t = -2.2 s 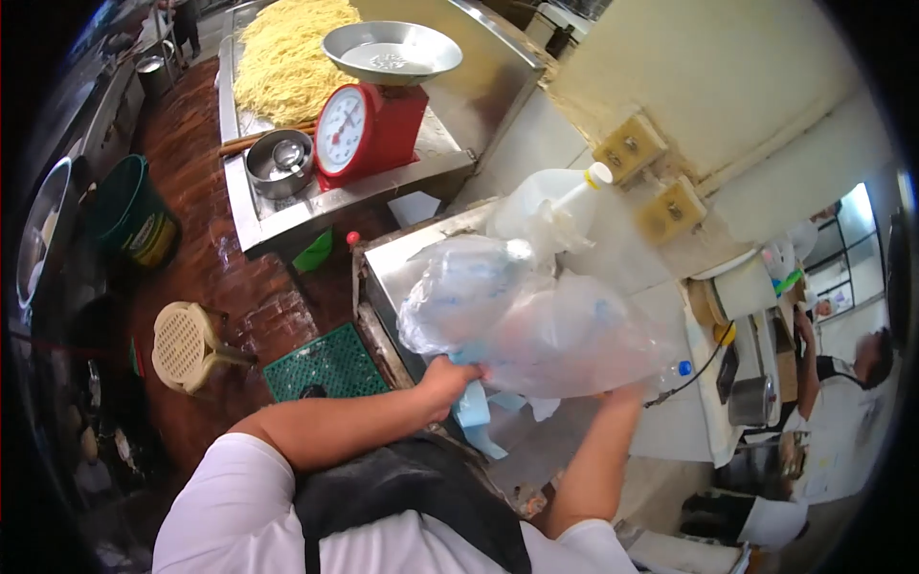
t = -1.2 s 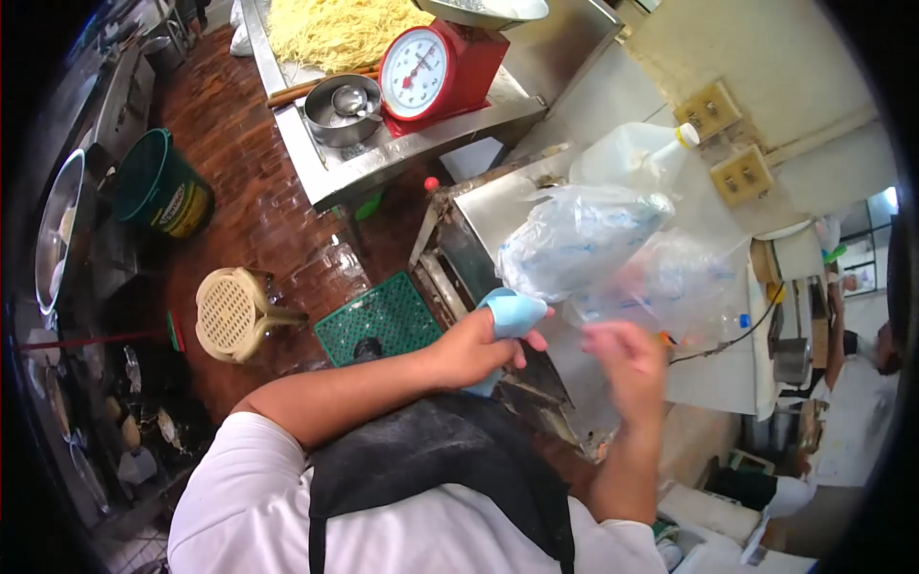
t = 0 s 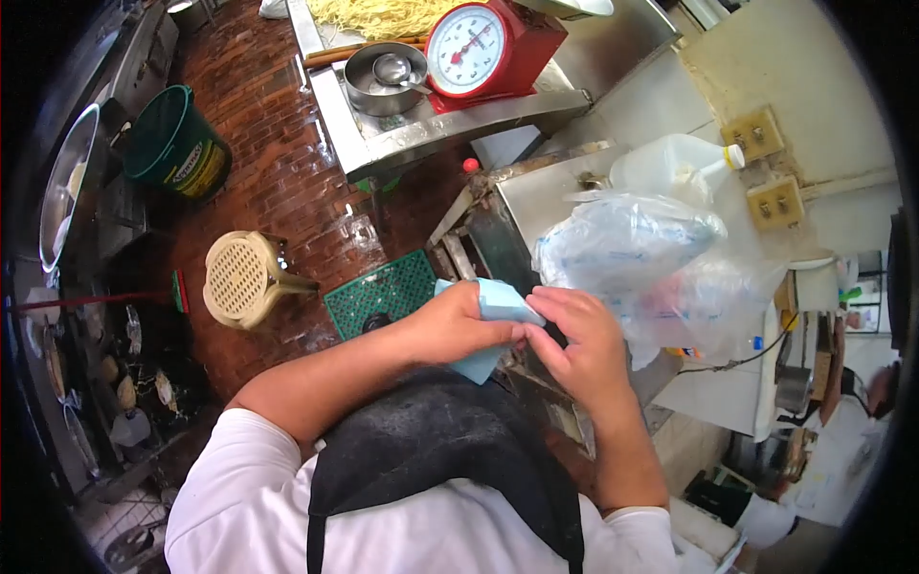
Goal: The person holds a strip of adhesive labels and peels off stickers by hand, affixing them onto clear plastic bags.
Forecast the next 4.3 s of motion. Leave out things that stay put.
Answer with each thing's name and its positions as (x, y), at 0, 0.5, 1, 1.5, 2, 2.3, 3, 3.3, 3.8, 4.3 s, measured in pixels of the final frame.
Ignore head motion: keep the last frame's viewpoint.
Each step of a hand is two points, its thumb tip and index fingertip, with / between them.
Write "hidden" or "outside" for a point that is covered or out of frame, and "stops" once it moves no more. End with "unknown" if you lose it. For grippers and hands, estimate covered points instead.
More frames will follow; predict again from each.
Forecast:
light blue label strip: (495, 309) (494, 307) (499, 307) (503, 299) (576, 270) (587, 278) (572, 269) (553, 271) (576, 217) (599, 199)
small white printed sticker: hidden hidden hidden (637, 274) (615, 307) (615, 325) (611, 294) (624, 286) (646, 267) (659, 270)
left hand: (522, 336)/(529, 330) (498, 346)/(514, 345) (494, 322)/(517, 314) (501, 321)/(524, 308) (597, 316)/(601, 290) (599, 325)/(613, 296) (600, 295)/(594, 286) (581, 264)/(588, 258) (626, 272)/(605, 239) (651, 276)/(643, 202)
right hand: (533, 330)/(540, 303) (535, 333)/(532, 320) (683, 310)/(690, 311) (642, 290)/(646, 288) (626, 312)/(618, 335) (628, 326)/(613, 343) (626, 317)/(641, 298) (634, 298)/(640, 299) (653, 276)/(658, 281) (662, 283)/(673, 280)

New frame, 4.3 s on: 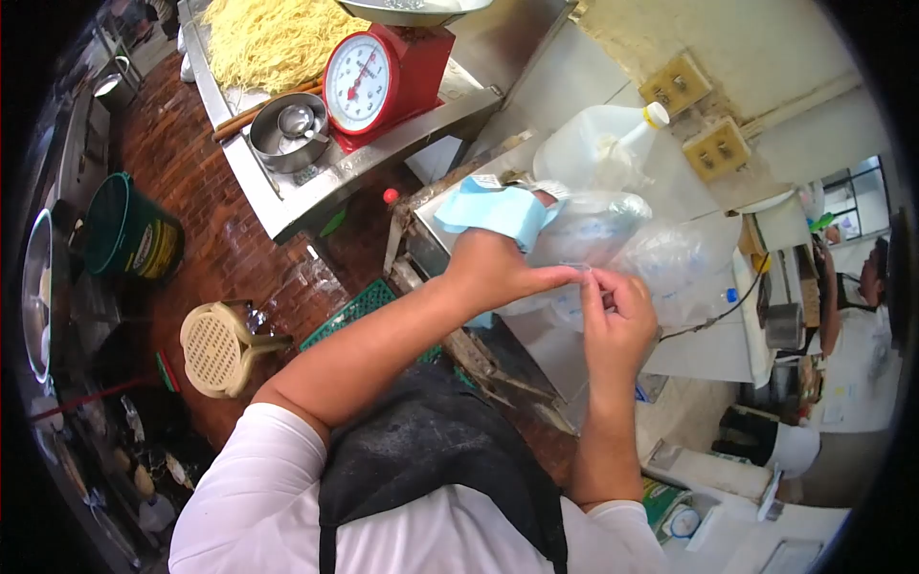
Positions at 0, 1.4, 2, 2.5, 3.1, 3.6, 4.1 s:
light blue label strip: (495, 212) (480, 207) (429, 245) (432, 267) (449, 267) (468, 274) (475, 290)
clear plastic bag: (586, 241) (572, 236) (526, 246) (524, 247) (542, 229) (583, 236) (624, 303)
left hand: (572, 278)/(545, 203) (542, 276)/(524, 212) (451, 216)/(455, 207) (467, 256)/(461, 252) (484, 265)/(475, 266) (493, 241)/(497, 244) (500, 224)/(513, 215)
right hand: (588, 281)/(600, 274) (592, 267)/(604, 258) (602, 192)/(614, 178) (578, 186)/(587, 183) (630, 139)/(627, 148) (730, 169)/(696, 154) (861, 347)/(828, 298)

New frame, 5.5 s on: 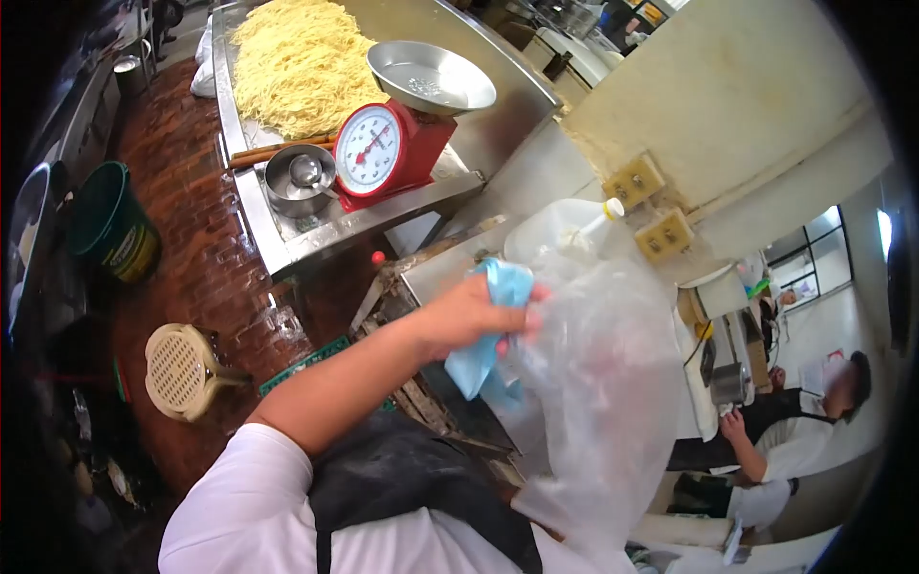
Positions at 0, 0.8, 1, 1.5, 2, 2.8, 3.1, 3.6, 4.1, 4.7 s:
light blue label strip: (491, 319) (531, 394) (523, 399) (515, 399) (507, 409) (485, 410) (453, 392) (435, 379) (418, 389) (426, 379)
clear plastic bag: (603, 395) (634, 347) (612, 342) (603, 343) (580, 347) (592, 345) stops
small white printed sticker: hidden hidden hidden hidden hidden hidden hidden hidden (441, 359) (458, 370)
left hand: (542, 318)/(546, 305) (570, 360)/(566, 364) (555, 357)/(549, 362) (541, 354)/(538, 360) (536, 359)/(533, 361) (514, 383)/(513, 394) (469, 358)/(480, 362) (443, 377)/(469, 343) (433, 397)/(457, 380) (430, 399)/(456, 390)

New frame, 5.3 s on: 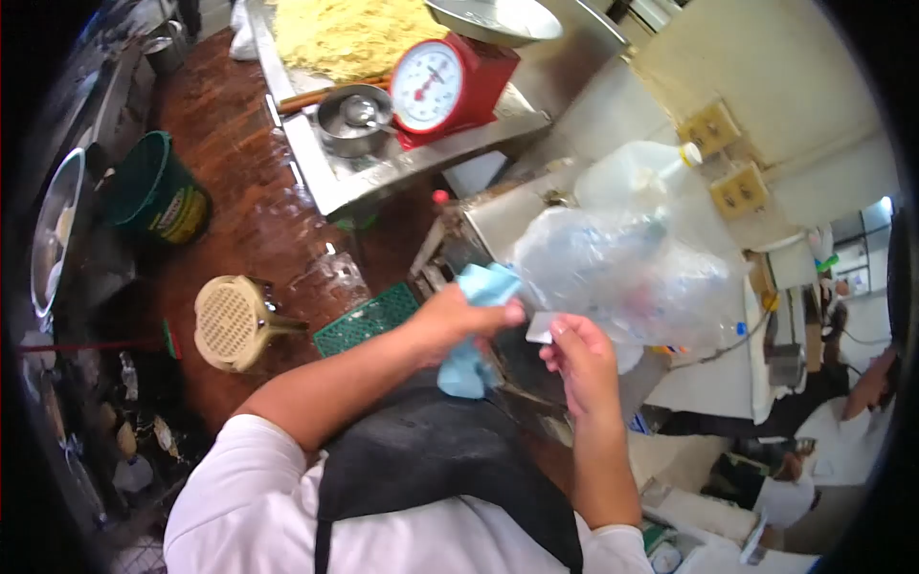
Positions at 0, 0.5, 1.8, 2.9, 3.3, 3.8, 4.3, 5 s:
light blue label strip: (478, 309) (468, 322) (540, 246) (528, 221) (506, 249) (492, 262) (508, 264) (677, 330)
clear plastic bag: hidden hidden (627, 244) (612, 250) (606, 256) (629, 245) (647, 256) (801, 384)
small white printed sticker: (543, 327) (507, 323) (598, 258) (590, 242) (584, 241) (633, 209) (682, 212) (821, 436)
left hand: (516, 317)/(514, 307) (507, 313)/(500, 316) (583, 256)/(578, 248) (587, 245)/(567, 225) (551, 241)/(538, 227) (539, 261)/(529, 247) (542, 236)/(534, 237) (720, 347)/(724, 334)
right hand: (558, 326)/(549, 323) (518, 353)/(522, 336) (612, 280)/(604, 274) (621, 263)/(655, 243) (646, 277)/(649, 273) (684, 263)/(682, 262) (718, 279)/(708, 273) (807, 394)/(805, 346)

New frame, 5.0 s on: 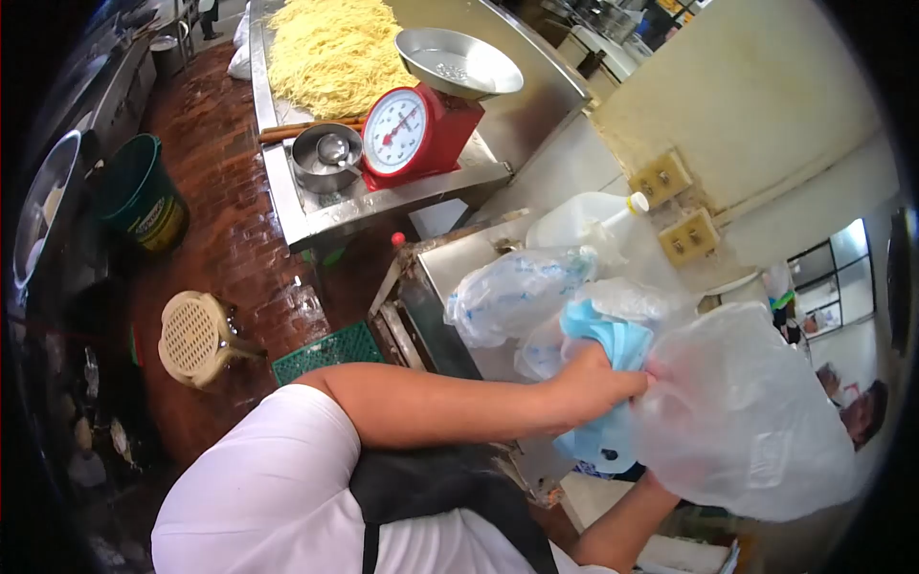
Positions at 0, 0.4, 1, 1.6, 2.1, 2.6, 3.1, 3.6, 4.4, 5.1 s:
light blue label strip: (603, 366) (634, 387) (526, 383) (525, 388) (513, 387) (485, 396) (387, 339) (344, 331) (359, 349) (377, 339)
clear plastic bag: (740, 413) (735, 334) (591, 334) (617, 330) (595, 329) (597, 335) (617, 330) stops
small white printed sticker: (768, 462) (787, 337) hidden hidden hidden hidden hidden hidden hidden hidden
left hand: (648, 382)/(653, 369) (684, 350)/(676, 345) (540, 344)/(542, 348) (558, 348)/(544, 365) (541, 364)/(535, 380) (520, 393)/(518, 398) (395, 295)/(416, 291) (372, 388)/(389, 372) (386, 368)/(396, 378) (398, 374)/(406, 371)
right hand: (751, 423)/(745, 377) (746, 339)/(729, 309) (614, 327)/(597, 320) (656, 327)/(661, 304) (579, 343)/(625, 324) (647, 361)/(653, 337) (481, 369)/(484, 325) (357, 338)/(354, 344) (397, 360)/(392, 333) (418, 354)/(414, 333)

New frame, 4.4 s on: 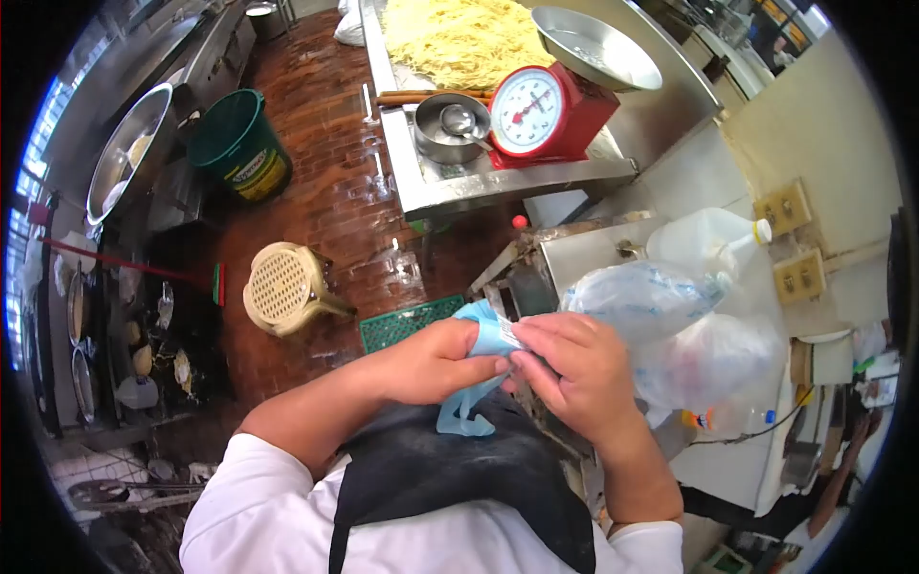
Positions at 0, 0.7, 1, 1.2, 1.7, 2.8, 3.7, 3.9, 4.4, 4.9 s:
light blue label strip: (485, 342) (504, 332) (497, 325) (497, 322) (505, 333) (491, 317) (589, 310) (596, 288) (682, 256) (675, 240)
small white printed sticker: (510, 333) hidden hidden hidden hidden (583, 305) (634, 328) (666, 314) (675, 319) (684, 327)
left hand: (511, 367)/(517, 379) (518, 372)/(524, 370) (507, 371)/(492, 368) (502, 370)/(489, 363) (509, 377)/(498, 374) (507, 334)/(527, 330) (626, 326)/(623, 324) (635, 301)/(630, 297) (667, 307)/(687, 260) (671, 315)/(680, 266)
right hand: (524, 360)/(526, 331) (544, 356)/(546, 334) (537, 360)/(542, 344) (537, 355)/(544, 346) (545, 361)/(549, 352) (600, 321)/(604, 306) (636, 348)/(645, 343) (672, 330)/(678, 331) (676, 325)/(683, 325) (692, 330)/(714, 322)

